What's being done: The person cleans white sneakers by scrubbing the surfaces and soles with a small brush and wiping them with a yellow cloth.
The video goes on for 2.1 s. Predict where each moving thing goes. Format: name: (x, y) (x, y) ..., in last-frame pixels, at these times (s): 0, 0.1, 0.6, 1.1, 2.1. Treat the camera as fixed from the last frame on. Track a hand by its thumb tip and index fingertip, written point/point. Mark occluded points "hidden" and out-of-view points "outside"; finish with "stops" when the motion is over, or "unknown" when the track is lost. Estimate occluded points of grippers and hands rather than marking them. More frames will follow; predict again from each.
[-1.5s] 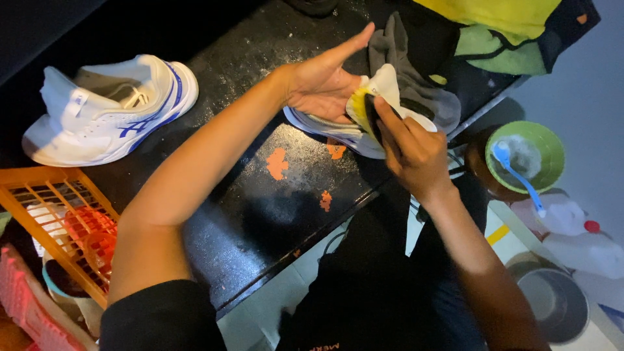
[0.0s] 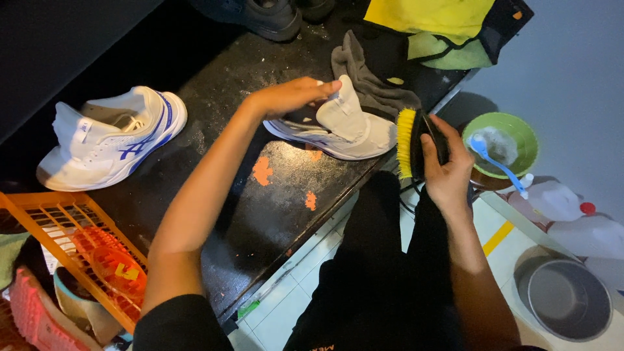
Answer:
white sneaker with blue trim: (333, 129) (336, 129) (332, 132) (310, 130) (292, 135)
black scrub brush with yellow bristles: (416, 143) (417, 141) (400, 142) (358, 165) (343, 173)
left hand: (333, 86)/(332, 106) (343, 90)/(338, 114) (325, 128)/(306, 130) (273, 105)/(278, 87) (284, 100)/(284, 103)
right hand: (427, 135)/(434, 116) (427, 132)/(432, 113) (408, 133)/(412, 117) (362, 157)/(363, 141) (347, 175)/(348, 153)

